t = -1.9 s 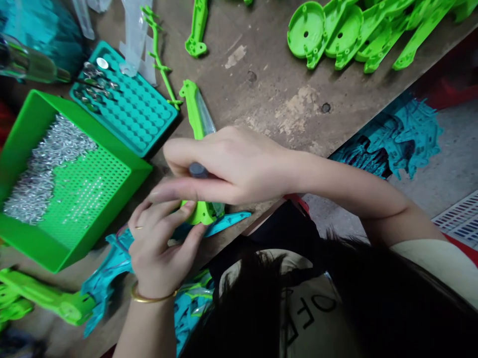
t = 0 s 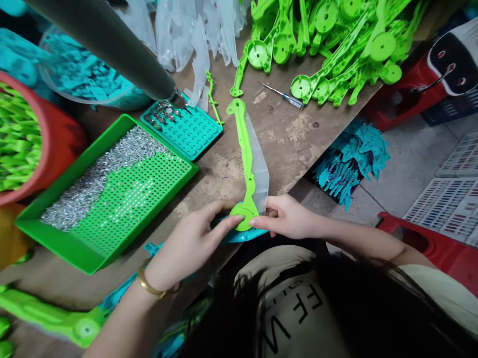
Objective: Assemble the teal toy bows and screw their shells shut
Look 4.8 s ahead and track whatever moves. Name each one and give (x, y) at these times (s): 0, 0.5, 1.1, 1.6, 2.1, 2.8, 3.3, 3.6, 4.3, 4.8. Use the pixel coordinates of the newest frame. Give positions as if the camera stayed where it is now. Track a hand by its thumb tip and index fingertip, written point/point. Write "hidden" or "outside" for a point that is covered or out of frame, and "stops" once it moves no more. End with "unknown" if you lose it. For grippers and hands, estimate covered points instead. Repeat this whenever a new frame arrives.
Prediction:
teal toy bow body: (155, 257) (177, 284) (185, 345) outside (164, 255) (167, 248) (169, 246) (167, 247) (173, 243) (165, 250)
green limb cover shell: (247, 169) (252, 175) (288, 216) (259, 231) (249, 167) (220, 159) (213, 163) (208, 165) (227, 167) (261, 110)
translucent blade insert: (259, 167) (258, 171) (243, 226) (244, 224) (257, 157) (240, 141) (236, 142) (232, 142) (225, 144) (250, 129)
green limb base shell: hidden hidden (245, 217) (254, 224) hidden hidden hidden hidden (230, 168) (229, 164)
left hand: (242, 219)/(239, 208) (234, 224)/(239, 212) (197, 266)/(195, 272) (202, 270)/(217, 251) (233, 208)/(233, 196) (249, 209)/(208, 186) (249, 209)/(217, 188) (248, 209)/(216, 188) (250, 210)/(235, 191) (247, 211)/(236, 194)
right hand: (246, 229)/(248, 220) (257, 251)/(257, 242) (270, 176)/(256, 213) (267, 178)/(258, 214) (247, 218)/(234, 196) (227, 206)/(223, 186) (225, 206)/(224, 189) (222, 206)/(222, 190) (225, 176)/(225, 149) (250, 149)/(247, 135)

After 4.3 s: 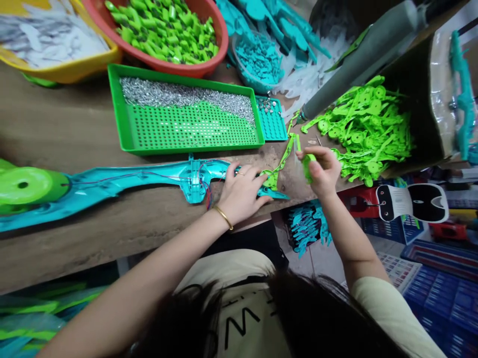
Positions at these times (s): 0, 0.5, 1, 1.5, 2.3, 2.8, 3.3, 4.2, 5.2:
teal toy bow body: (193, 180) (192, 180) (192, 180) (195, 178) (193, 178) (194, 179) (186, 180) (182, 177) (186, 169)
green limb cover shell: (304, 159) (319, 149) stops
translucent blade insert: (297, 149) (311, 153) (323, 156) stops
green limb base shell: (282, 162) (282, 160) (288, 152) (288, 153) (287, 156) (287, 157) (285, 161) (280, 163) (279, 164)
left hand: (271, 197)/(270, 178) (269, 196)/(269, 180) (264, 203)/(263, 185) (261, 181)/(255, 184) (254, 184)/(253, 187) (255, 186)/(253, 187) (245, 186)/(244, 189) (247, 192)/(241, 198) (234, 184)/(240, 193)
right hand: (309, 162)/(305, 151) (294, 162)/(296, 154) (271, 176)/(271, 176) (270, 178)/(270, 176) (274, 177)/(269, 176) (267, 180)/(268, 180) (260, 189)/(257, 187) (252, 189)/(250, 190) (251, 191)/(248, 187)

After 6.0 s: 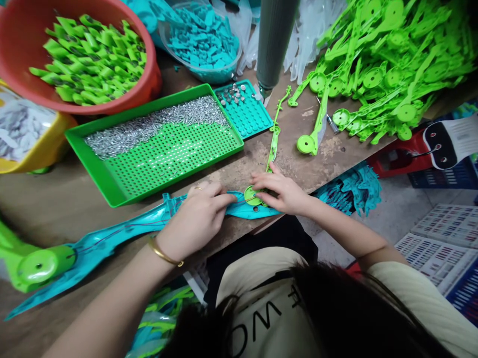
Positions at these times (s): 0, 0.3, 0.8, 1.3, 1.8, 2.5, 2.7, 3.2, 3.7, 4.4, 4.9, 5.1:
teal toy bow body: (167, 210) (167, 211) (166, 214) (163, 211) (168, 232) (161, 218) (162, 219) (161, 220) (169, 228) stops
green limb cover shell: (318, 122) (318, 122) (318, 122) (318, 122) (318, 122) (318, 122) (318, 122) (318, 122) (318, 122) (316, 122) (340, 123) (325, 127)
green limb base shell: (271, 157) (270, 159) (270, 160) (273, 162) (268, 162) (267, 159) (267, 157) (268, 149) (268, 154) (265, 170) stops
left hand: (227, 201)/(237, 203) (226, 200)/(240, 197) (223, 202)/(238, 200) (216, 202)/(231, 205) (212, 201)/(226, 209) (222, 208)/(225, 214) (223, 209)/(223, 213) (223, 209)/(224, 212) (263, 206)/(257, 195) (273, 219)/(255, 195) (271, 215)/(257, 192) (271, 215)/(259, 191)
right hand: (258, 195)/(253, 196) (258, 193)/(258, 198) (245, 213)/(247, 202) (236, 212)/(236, 207) (227, 231)/(231, 206) (264, 187)/(261, 186) (263, 186)/(261, 184) (258, 186)/(259, 187) (260, 188)/(261, 188) (294, 164)/(300, 142) (319, 157)/(329, 136) (306, 164)/(314, 148)

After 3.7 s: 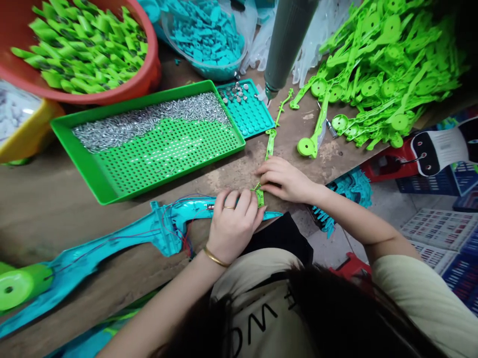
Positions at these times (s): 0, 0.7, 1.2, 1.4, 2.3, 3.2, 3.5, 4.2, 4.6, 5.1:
green limb cover shell: (319, 125) (316, 126) (340, 128) (325, 131) (309, 178) (320, 126) stops
translucent blade insert: (323, 131) (322, 127) (328, 126) (316, 129) (303, 163) (298, 164) (279, 168) (271, 165) (268, 163) (270, 168)
green limb base shell: (268, 154) (265, 171) stops
left hand: (262, 207)/(256, 195) (271, 220)/(255, 195) (270, 216)/(256, 192) (270, 216)/(258, 191) (302, 196)/(296, 183) (256, 215)/(249, 198) (267, 218)/(250, 193) (270, 220)/(251, 192) (268, 220)/(267, 196) (266, 220)/(268, 196)
right hand: (260, 189)/(260, 188) (294, 165)/(300, 144) (319, 160)/(329, 140) (305, 166)/(313, 150) (292, 236)/(295, 216) (289, 169)/(292, 171) (272, 179)/(276, 175) (265, 178)/(274, 174) (263, 179)/(281, 179) (275, 131)/(277, 130)

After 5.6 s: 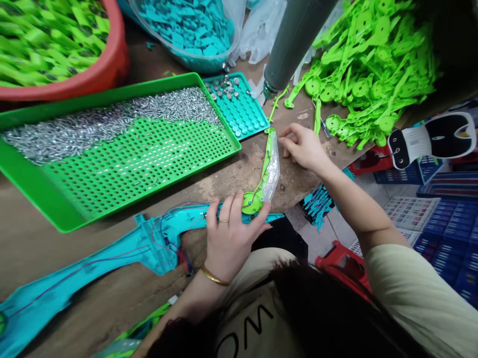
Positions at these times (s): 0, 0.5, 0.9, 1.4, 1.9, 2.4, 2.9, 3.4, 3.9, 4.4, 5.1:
teal toy bow body: (155, 244) (159, 244) (157, 245) (157, 246) (155, 245) (153, 249) (155, 247) (159, 246) (159, 242) (156, 242) (166, 240)
green limb cover shell: (317, 121) (317, 121) (317, 121) (318, 133) (318, 136) (272, 164) (272, 164) (272, 164) (269, 168) (274, 170) (289, 159)
translucent blade insert: (273, 171) (274, 171) (278, 174) (280, 165) (280, 165) (280, 165) (280, 165) (280, 165) (280, 175) (286, 173) (300, 167)
left hand: (266, 224)/(271, 203) (266, 222)/(268, 202) (265, 223)/(269, 202) (261, 227)/(253, 199) (248, 229)/(234, 207) (261, 231)/(240, 199) (261, 228)/(241, 198) (273, 224)/(272, 202) (270, 224)/(276, 203) (270, 229)/(276, 209) (281, 190)/(272, 193)
right hand: (282, 140)/(282, 140) (277, 137)/(271, 132) (288, 143)/(284, 131) (307, 171)/(298, 152) (305, 179)/(295, 152) (255, 219)/(243, 193) (252, 219)/(241, 194) (256, 215)/(245, 191) (273, 137)/(273, 127) (281, 135)/(283, 131) (273, 176)/(275, 170)

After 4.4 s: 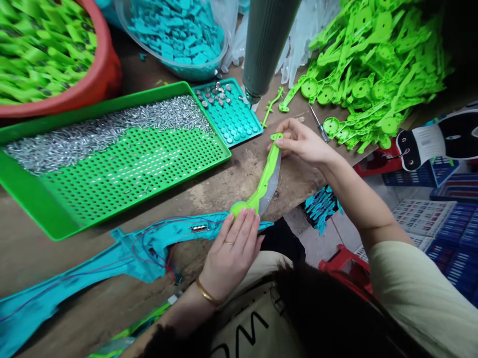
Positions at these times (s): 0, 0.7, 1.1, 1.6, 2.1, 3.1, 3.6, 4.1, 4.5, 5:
teal toy bow body: (139, 255) (144, 253) (144, 253) (162, 264) (219, 266) (208, 292) (204, 260) (184, 243) (185, 246) (187, 242)
green limb cover shell: (266, 177) (281, 168) (285, 175) (295, 176) (274, 151) (269, 194) (281, 186) (281, 181) stops
translucent blade insert: (273, 183) (288, 178) (295, 181) (302, 191) (279, 169) (278, 205) (291, 189) (289, 184) stops
left hand: (262, 238)/(267, 218) (272, 198)/(265, 201) (265, 210)/(257, 201) (263, 222)/(252, 209) (248, 233)/(237, 227) (252, 264)/(244, 253) (273, 223)/(265, 211) (155, 237)/(158, 228) (180, 242)/(184, 228) (193, 232)/(187, 231)
right hand: (272, 142)/(275, 137) (262, 185)/(267, 178) (264, 206)/(265, 193) (263, 224)/(259, 209) (258, 252)/(251, 227) (327, 163)/(299, 186) (289, 131)/(294, 151) (225, 264)/(233, 253) (213, 270)/(220, 260) (220, 272)/(220, 260)

